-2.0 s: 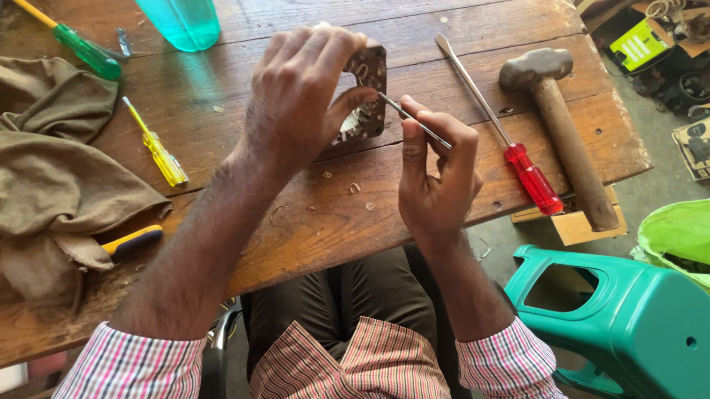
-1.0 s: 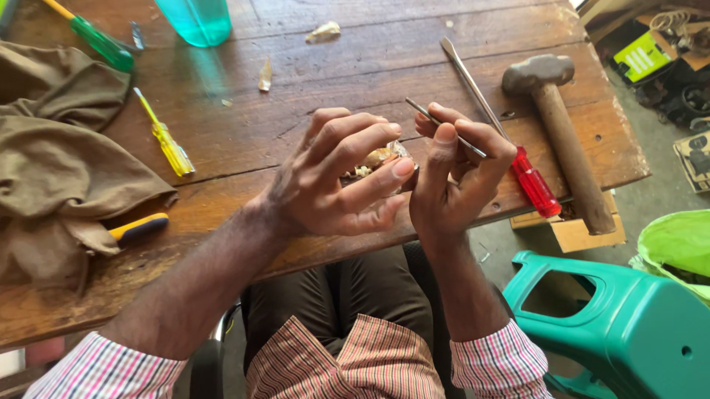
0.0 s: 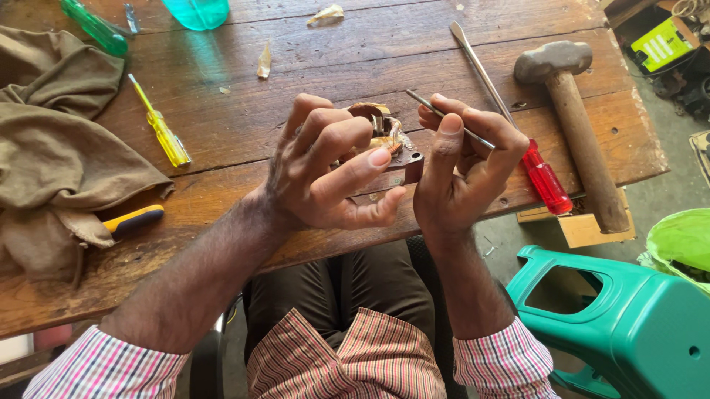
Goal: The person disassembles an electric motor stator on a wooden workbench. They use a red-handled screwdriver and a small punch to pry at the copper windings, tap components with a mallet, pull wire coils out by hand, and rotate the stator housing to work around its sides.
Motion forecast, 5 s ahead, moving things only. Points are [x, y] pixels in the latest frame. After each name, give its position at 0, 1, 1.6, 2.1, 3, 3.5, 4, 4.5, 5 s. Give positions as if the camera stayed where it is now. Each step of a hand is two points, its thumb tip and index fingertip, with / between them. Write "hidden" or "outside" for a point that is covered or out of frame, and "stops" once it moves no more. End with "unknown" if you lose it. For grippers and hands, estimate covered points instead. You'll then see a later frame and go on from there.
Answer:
brown metal motor stator: [380, 144] [373, 110] [355, 102] [352, 124] [376, 138] [379, 143] stops
thin metal punch: [450, 120] [455, 92] [464, 115] [400, 122] [420, 115] [426, 121] [433, 109] [435, 109] [426, 103]
wooden-handled hammer: [578, 129] [578, 129] [578, 129] [578, 129] [578, 129] [578, 129] [587, 118] [571, 227] [540, 215]
left hand: [406, 189]/[387, 151] [418, 113]/[378, 4] [344, 64]/[338, 47] [352, 66]/[350, 62] [406, 128]/[405, 78] [390, 109]/[393, 102] [386, 101]/[390, 98] [384, 103]/[394, 96] [382, 92]/[384, 90]
right hand: [448, 123]/[469, 122] [393, 131]/[400, 91] [454, 126]/[471, 103] [419, 144]/[436, 138] [433, 124]/[446, 118] [532, 129]/[544, 111] [578, 131]/[601, 137] [563, 260]/[518, 256] [502, 247]/[497, 256]

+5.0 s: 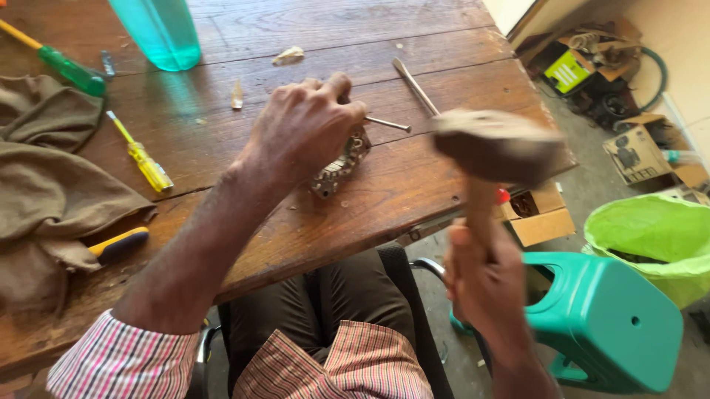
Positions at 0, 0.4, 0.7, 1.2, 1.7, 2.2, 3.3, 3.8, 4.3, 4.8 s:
thin metal punch: [382, 122] [378, 121] [381, 122] [376, 123] [384, 122] [383, 118] [383, 109] [384, 114] [365, 102] [375, 109]
wooden-handled hammer: [483, 202] [507, 171] [469, 99] [433, 113] [471, 202] [451, 189] [556, 178] [462, 171] [470, 178] [506, 166]
left hand: [344, 115]/[345, 113] [355, 121]/[354, 117] [367, 127]/[353, 125] [389, 144]/[391, 123] [376, 126]/[376, 129] [371, 124]/[371, 128] [375, 119]/[372, 122] [371, 119]/[370, 121] stops
right hand: [457, 232]/[455, 243] [447, 202]/[451, 206] [416, 128]/[420, 123] [393, 126]/[406, 126] [420, 210]/[425, 214] [424, 217]/[436, 232] [455, 195]/[467, 208] [433, 202]/[449, 215] [439, 213]/[453, 221] [457, 207]/[473, 216]

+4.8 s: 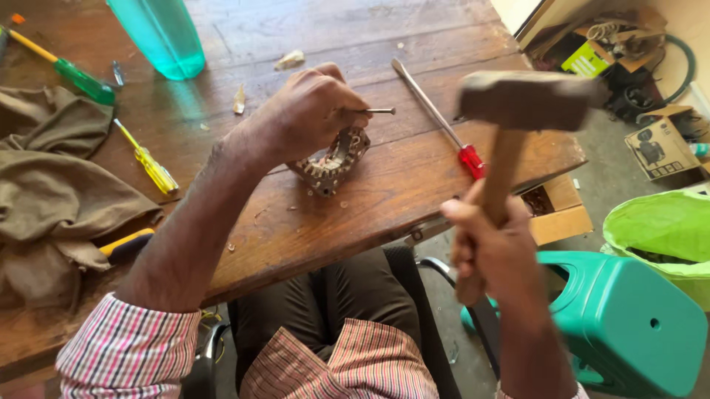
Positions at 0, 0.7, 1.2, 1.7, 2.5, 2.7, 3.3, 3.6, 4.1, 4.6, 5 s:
brown metal motor stator: [331, 155] [328, 159] [329, 163] [324, 167] [316, 141] [317, 144] [325, 123] [325, 121] [329, 123] [331, 124] [342, 124]
thin metal punch: [371, 111] [352, 112] [353, 119] [355, 121] [358, 120] [373, 122] [391, 134] [387, 129] [384, 134] [359, 115] [359, 118]
wooden-handled hammer: [501, 166] [530, 151] stops
left hand: [363, 118]/[367, 118] [355, 128]/[365, 117] [354, 137]/[363, 124] [350, 136]/[357, 126] [326, 94]/[339, 64] [326, 90]/[328, 91] [326, 71]/[338, 69] [327, 72]/[339, 71] [331, 75]/[350, 77] [329, 76]/[337, 74] [356, 119]/[363, 96]
right hand: [453, 208]/[470, 217] [454, 216]/[449, 197] [452, 224]/[461, 206] [439, 218]/[459, 206] [363, 129]/[366, 116] [388, 130]/[393, 123] [400, 146]/[415, 137] [396, 144]/[413, 135] [391, 151]/[409, 144] [367, 137]/[381, 130] [363, 132]/[372, 124]

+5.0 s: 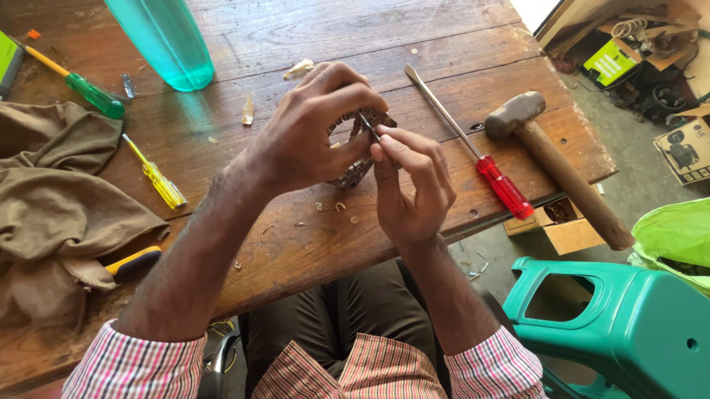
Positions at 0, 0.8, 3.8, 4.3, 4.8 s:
brown metal motor stator: [355, 139] [359, 142] hidden [328, 65] [312, 75]
thin metal punch: [374, 133] [387, 125] hidden [343, 27] [374, 50]
wooden-handled hammer: [556, 164] [550, 157] [477, 39] [445, 47] [469, 79]
right hand: [378, 147]/[388, 140] [557, 180]/[582, 180] [465, 86]/[494, 92] [430, 60]/[441, 36] [397, 58]/[397, 50]

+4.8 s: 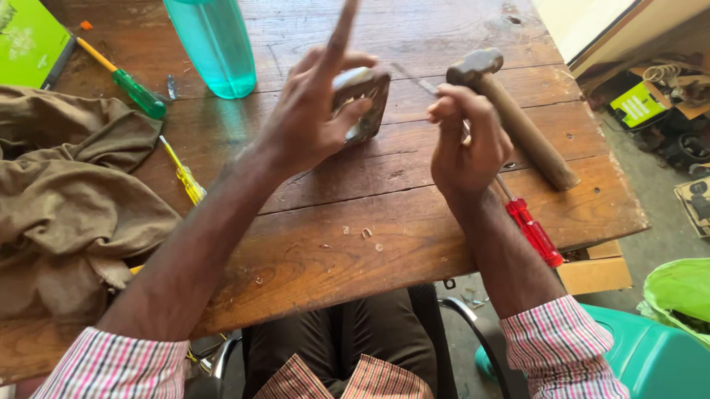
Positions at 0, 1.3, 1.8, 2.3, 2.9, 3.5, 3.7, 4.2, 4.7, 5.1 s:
brown metal motor stator: [359, 104] [372, 170] [365, 156] [350, 142] [342, 148] [352, 160] [351, 156] [338, 145] [332, 146] [351, 160]
thin metal punch: [424, 85] [415, 104] stops
red-handled screwdriver: [506, 193] [506, 193] [506, 193] [506, 193] [501, 184] [452, 265] [449, 264] [438, 249] [421, 257] [436, 277]
left hand: [376, 102]/outside [360, 178]/[352, 165] [357, 145]/[346, 138] [337, 122]/[334, 125] [377, 160]/[358, 155] [375, 209]/[353, 108] [378, 199]/[350, 97] [366, 193]/[338, 89] [351, 197]/[337, 92] [368, 212]/[348, 121]
right hand: [444, 95]/[445, 87] [424, 100]/[430, 88] [337, 194]/[364, 95] [325, 167]/[344, 96] [500, 194]/[511, 181] [463, 294]/[457, 265] [455, 289]/[449, 258] [443, 277]/[440, 245] [430, 282]/[420, 256] [459, 299]/[425, 266]

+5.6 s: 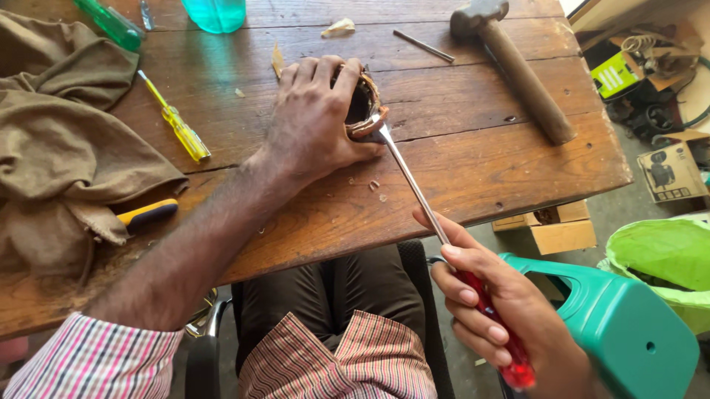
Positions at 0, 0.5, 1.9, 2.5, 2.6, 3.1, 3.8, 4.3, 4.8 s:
brown metal motor stator: [359, 106] [344, 100] [365, 109] [368, 102] [368, 99] [361, 100] stops
red-handled screwdriver: [437, 229] [413, 225] [422, 230] [399, 220] [399, 219] [409, 222] [517, 133] stops
left hand: [380, 157]/[353, 60] [364, 151]/[354, 74] [378, 142]/[357, 72] [399, 137]/[359, 63] [398, 135]/[359, 66] [391, 138]/[356, 74] [392, 116]/[375, 105] [328, 42]/[347, 58] [317, 43]/[341, 64]
right hand: [454, 251]/[425, 218] [422, 251]/[402, 209] [424, 222]/[388, 198] [402, 214]/[374, 184] [403, 211]/[373, 181] [409, 223]/[375, 203] [500, 147]/[505, 117] [411, 139]/[446, 94] [388, 138]/[413, 94]

